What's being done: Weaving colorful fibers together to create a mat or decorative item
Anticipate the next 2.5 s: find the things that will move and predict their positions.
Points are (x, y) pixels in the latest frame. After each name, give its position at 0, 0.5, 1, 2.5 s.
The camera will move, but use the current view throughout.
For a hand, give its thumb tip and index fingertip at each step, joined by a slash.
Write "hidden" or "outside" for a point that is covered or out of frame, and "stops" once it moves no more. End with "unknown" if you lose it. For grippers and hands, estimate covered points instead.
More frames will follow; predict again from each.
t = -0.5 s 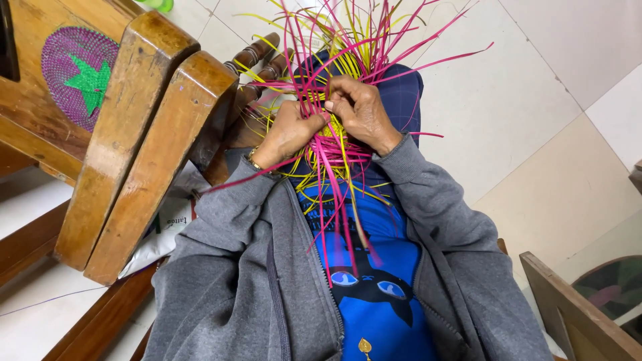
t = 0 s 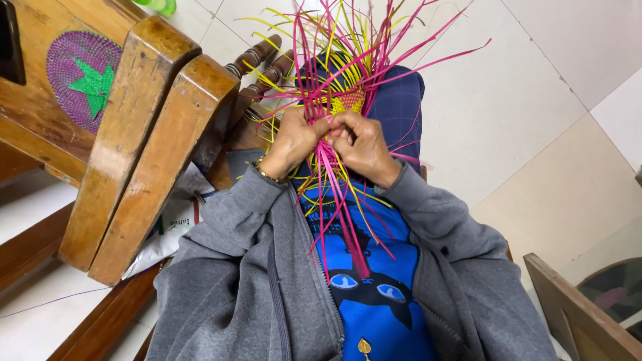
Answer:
right hand: (335, 136)/(332, 130) (339, 117)/(333, 110) (337, 114)/(338, 112) (336, 100)/(343, 102)

